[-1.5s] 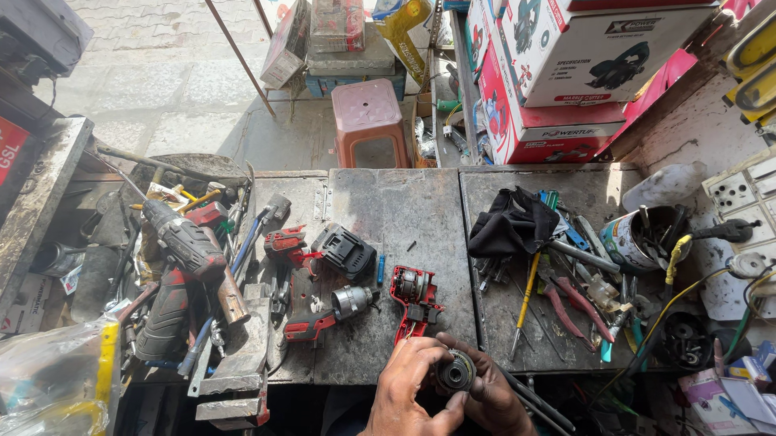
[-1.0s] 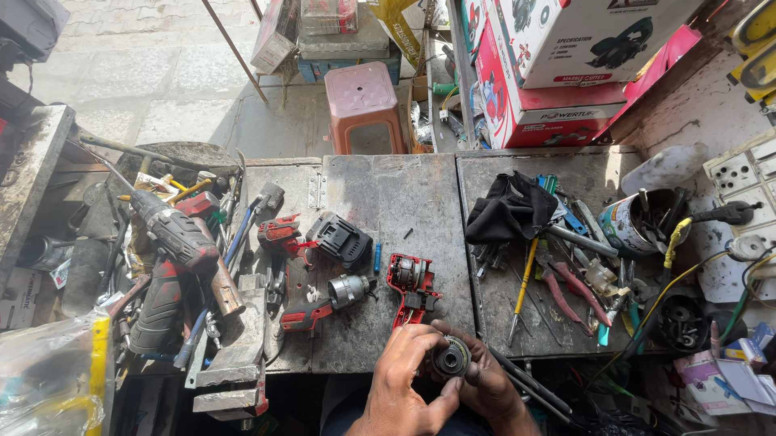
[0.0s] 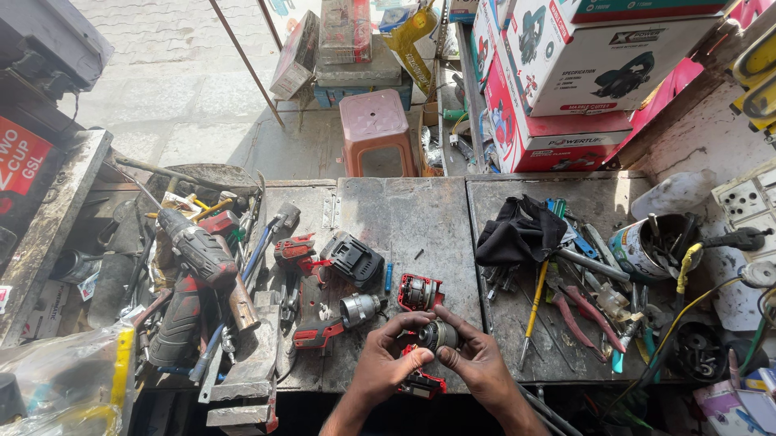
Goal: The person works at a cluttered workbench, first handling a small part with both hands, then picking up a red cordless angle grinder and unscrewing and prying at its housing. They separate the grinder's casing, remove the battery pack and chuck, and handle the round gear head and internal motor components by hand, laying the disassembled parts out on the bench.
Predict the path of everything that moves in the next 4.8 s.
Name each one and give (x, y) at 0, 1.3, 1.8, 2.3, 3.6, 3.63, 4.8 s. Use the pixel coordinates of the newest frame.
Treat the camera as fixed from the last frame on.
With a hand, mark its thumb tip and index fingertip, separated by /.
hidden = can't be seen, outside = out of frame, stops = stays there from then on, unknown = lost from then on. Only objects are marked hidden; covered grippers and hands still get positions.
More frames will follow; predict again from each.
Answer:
round metal gear and hammer assembly: (440, 337) (438, 354) (435, 355) (436, 356) (449, 352) (449, 352) (457, 352)
left hand: (429, 356)/(430, 324) (415, 343)/(433, 333) (409, 348)/(430, 336) (417, 345)/(437, 335) (440, 364)/(437, 335) (440, 365)/(437, 335) (446, 368)/(430, 329)
right hand: (439, 352)/(436, 310) (419, 377)/(441, 329) (418, 382)/(436, 327) (424, 383)/(435, 329) (448, 374)/(454, 333) (448, 374)/(455, 333) (468, 367)/(465, 332)

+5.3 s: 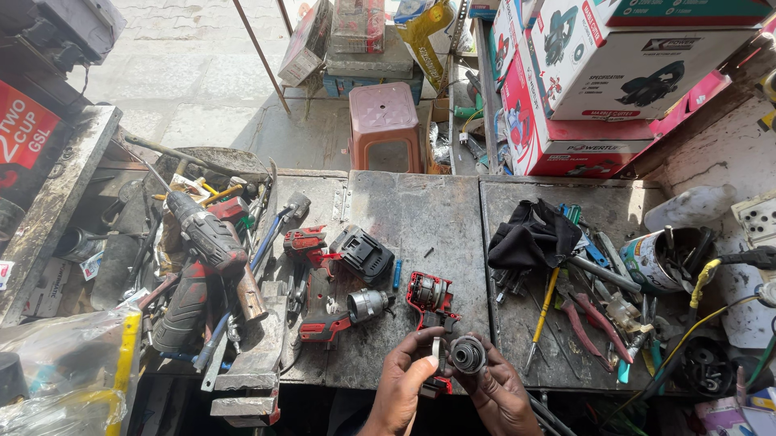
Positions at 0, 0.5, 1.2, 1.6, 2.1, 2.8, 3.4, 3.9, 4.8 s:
round metal gear and hammer assembly: (467, 355) (468, 362) (459, 364) (467, 361) (467, 362) (466, 366) (470, 373) (460, 361) (451, 366)
thin metal ring gear: (435, 351) (436, 362) (446, 362) (429, 362) (429, 359) (426, 362) (426, 368) (427, 383) hidden
left hand: (433, 362)/(444, 334) (477, 399)/(461, 335) (471, 390)/(464, 341) (426, 349)/(438, 327) (448, 355)/(448, 342) (447, 359)/(456, 348) (448, 367)/(452, 351) (433, 346)/(448, 343) (435, 353)/(455, 348)
right hand: (484, 371)/(470, 337) (491, 374)/(464, 343) (478, 377)/(463, 344) (483, 372)/(468, 342) (480, 376)/(469, 343) (468, 389)/(472, 344) (467, 400)/(480, 354) (458, 385)/(471, 343) (439, 388)/(465, 344)

